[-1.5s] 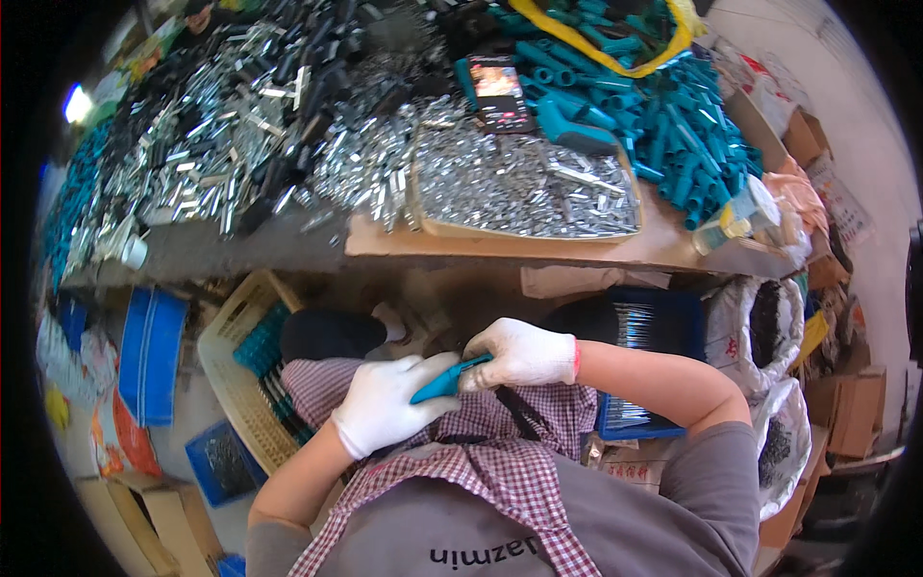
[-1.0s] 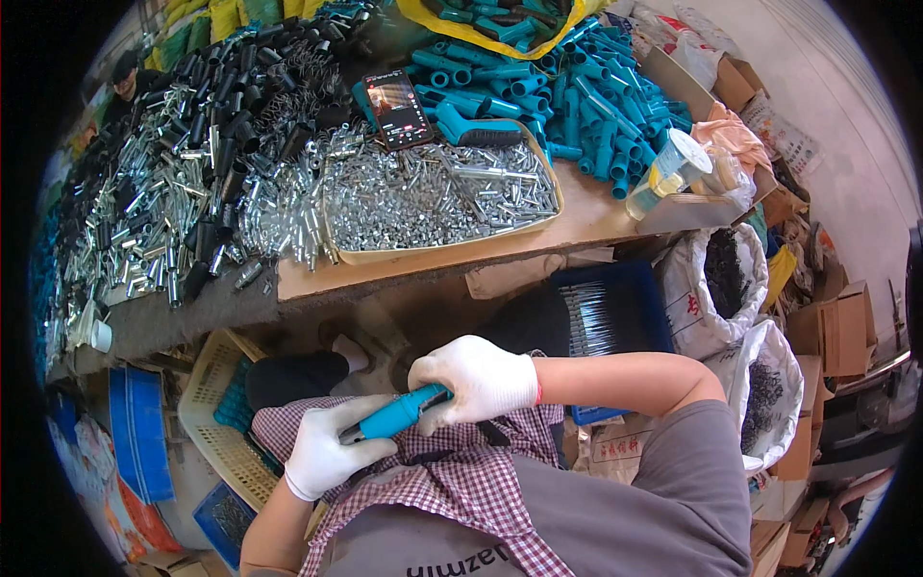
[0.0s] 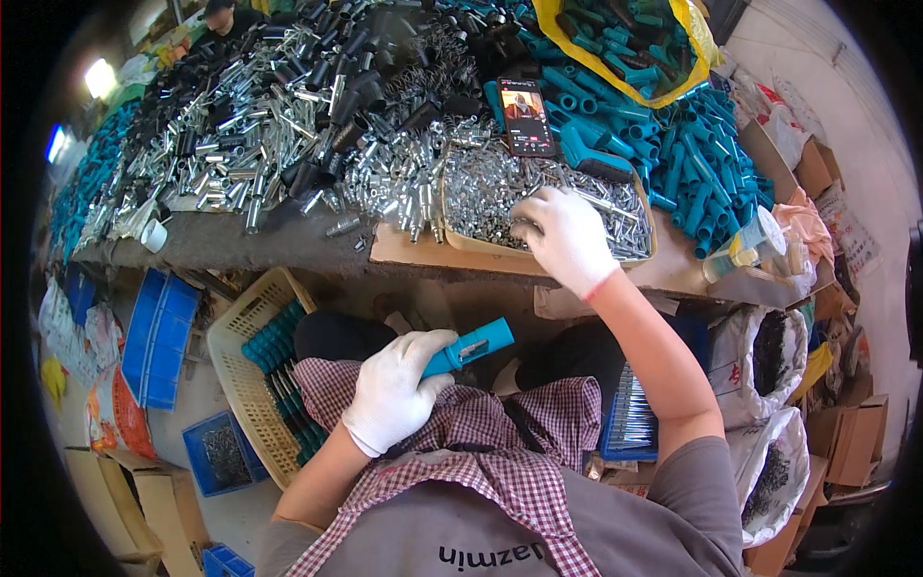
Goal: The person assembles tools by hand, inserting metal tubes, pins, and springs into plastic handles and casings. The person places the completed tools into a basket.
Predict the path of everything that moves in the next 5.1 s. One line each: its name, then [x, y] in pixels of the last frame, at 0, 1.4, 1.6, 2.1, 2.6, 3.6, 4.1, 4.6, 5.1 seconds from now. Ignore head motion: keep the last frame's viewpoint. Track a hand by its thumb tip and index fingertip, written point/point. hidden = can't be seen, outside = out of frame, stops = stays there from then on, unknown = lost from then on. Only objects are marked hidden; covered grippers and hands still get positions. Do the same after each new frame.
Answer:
teal plastic casing with metal tube: [461, 352] [446, 354] [445, 351] [437, 360] [436, 364] [456, 401] [455, 358] [439, 342] [404, 320]
small metal pin: hidden hidden [524, 205] [494, 278] [459, 363] [490, 392] [475, 354] [450, 336] [407, 305]
left hand: [449, 382]/[449, 340] [441, 380]/[437, 339] [438, 376]/[434, 337] [436, 376]/[438, 302] [448, 385]/[436, 314] [429, 431]/[439, 380] [451, 392]/[455, 348] [428, 376]/[423, 330] [401, 344]/[397, 312]
right hand: [516, 235]/[518, 226] [529, 206]/[536, 203] [529, 209]/[526, 203] [455, 343]/[454, 331] [471, 365]/[451, 335] [487, 417]/[477, 382] [506, 325]/[498, 299] [527, 217]/[532, 210] [425, 330]/[435, 314]

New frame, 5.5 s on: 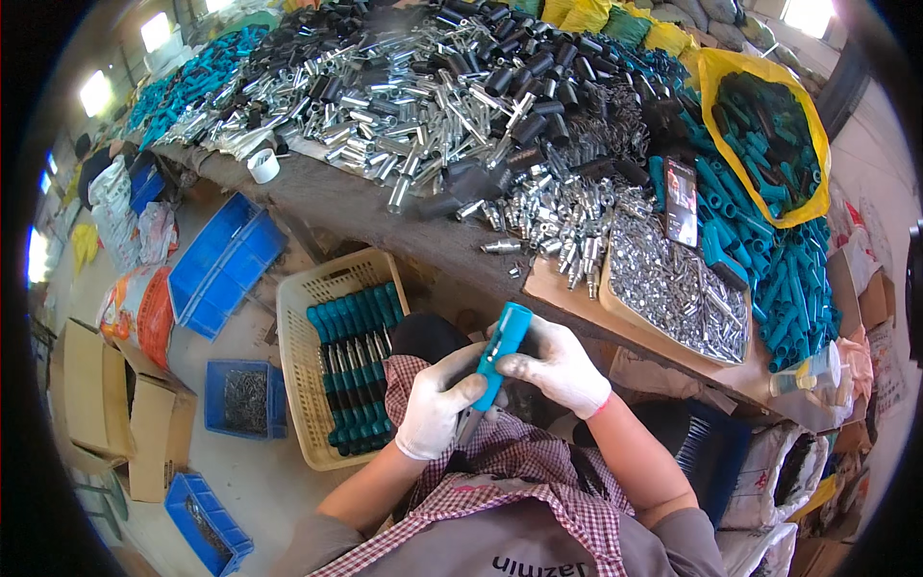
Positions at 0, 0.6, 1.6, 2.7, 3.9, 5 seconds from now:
teal plastic casing with metal tube: [496, 361] [387, 330] [572, 388] [551, 352] [634, 398] [589, 392]
black plastic sleeve: hidden hidden [600, 343] [564, 331] [646, 393] [606, 385]
left hand: [487, 378]/[496, 350] [366, 336]/[393, 326] [563, 373]/[576, 375] [574, 349]/[554, 317] [639, 423]/[646, 376] [601, 419]/[602, 367]
right hand: [501, 363]/[499, 332] [499, 169]/[501, 154] [619, 363]/[618, 310] [769, 488]/[774, 484] [737, 477]/[723, 483] [850, 459]/[859, 459]

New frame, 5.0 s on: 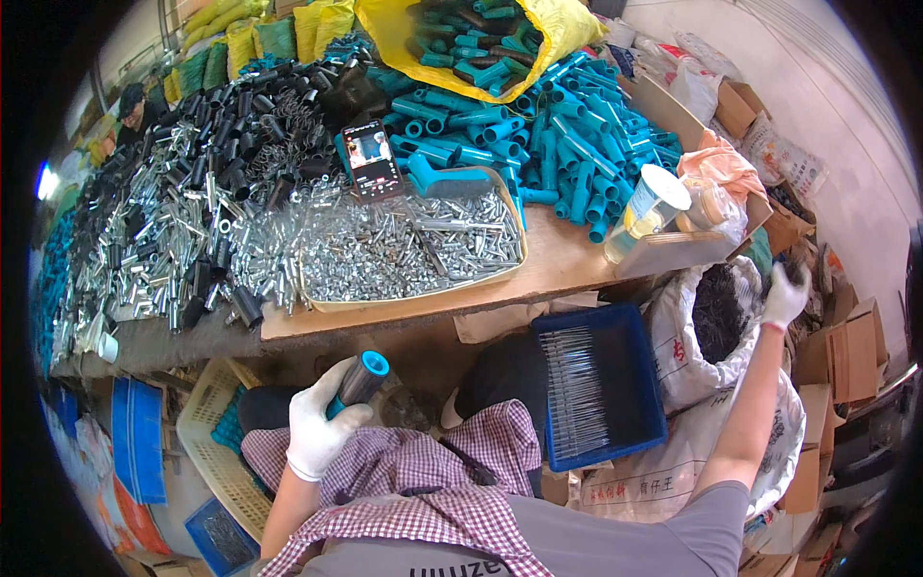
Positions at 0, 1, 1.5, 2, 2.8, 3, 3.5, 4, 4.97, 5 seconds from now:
teal plastic casing with metal tube: [348, 395] [414, 389] [437, 395] [464, 392] [453, 394] [436, 395] [415, 402] [400, 398] [372, 404] [372, 404]
black plastic sleeve: [362, 379] [430, 380] [449, 388] [479, 386] [471, 385] [453, 386] [431, 393] [417, 387] [388, 391] [389, 391]
bunch of black springs: [790, 270] [538, 162] stops
bunch of black springs: hidden hidden hidden hidden hidden hidden hidden [791, 225] [466, 153] [466, 153]
left hand: [373, 414]/[354, 364] [422, 410]/[419, 363] [449, 416]/[445, 374] [480, 409]/[474, 368] [471, 413]/[461, 366] [459, 416]/[448, 371] [437, 423]/[422, 377] [421, 420]/[410, 371] [391, 424]/[379, 376] [391, 424]/[378, 376]
right hand: [781, 265]/[795, 259] [749, 249]/[752, 237] [670, 339]/[702, 318] [672, 334]/[690, 311] [686, 318]/[702, 331] [685, 319]/[700, 330] [696, 337]/[699, 320] [771, 224]/[785, 214] [497, 213]/[503, 203] [497, 211]/[503, 202]

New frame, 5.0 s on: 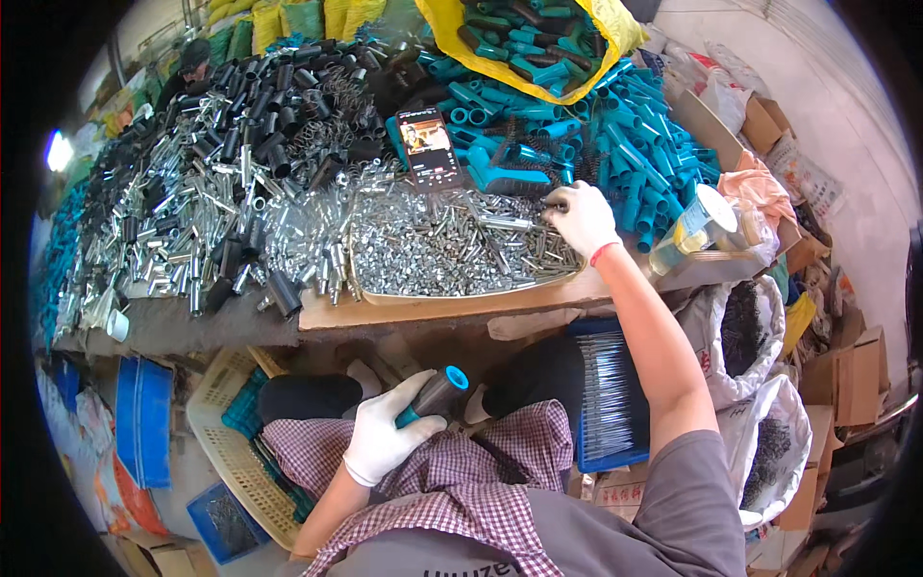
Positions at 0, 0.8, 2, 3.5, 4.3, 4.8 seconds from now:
teal plastic casing with metal tube: [421, 405] [401, 421] [361, 413] [372, 446] [352, 447] [336, 443]
black plastic sleeve: [440, 392] [424, 413] [375, 398] [398, 439] [381, 432] [349, 430]
teal and black pistol-grip handle: [503, 177] [503, 177] [541, 258] [480, 442] [458, 398] [390, 409]
black coil spring: [555, 206] [463, 396] [401, 360] hidden hidden hidden
left hand: [441, 426]/[428, 376] [410, 445]/[401, 388] [388, 435]/[362, 378] [382, 471]/[381, 416] [367, 468]/[361, 430] [364, 455]/[351, 438]
right hand: [549, 213]/[554, 204] [472, 393]/[470, 375] [553, 241]/[535, 219] [451, 443]/[429, 423] [488, 385]/[446, 333] [412, 460]/[387, 416]

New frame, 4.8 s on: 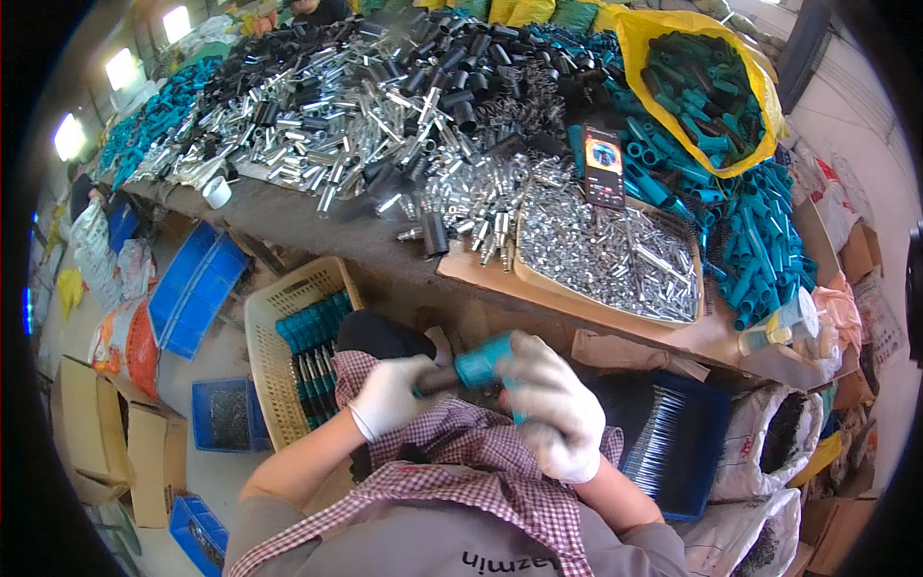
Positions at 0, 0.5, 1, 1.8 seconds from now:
teal plastic casing with metal tube: [421, 387] [410, 369] [432, 406] [492, 379]
black plastic sleeve: [440, 379] [424, 362] [464, 408] [504, 405]
teal and black pistol-grip handle: [505, 372] [491, 347] [538, 398] [526, 449]
left hand: [442, 408]/[439, 387] [434, 396]/[438, 375] [432, 418]/[435, 397] [402, 227]/[399, 217]
right hand: [548, 414]/[525, 372] [534, 406]/[517, 372] [531, 358]/[533, 357] [489, 392]/[482, 354]

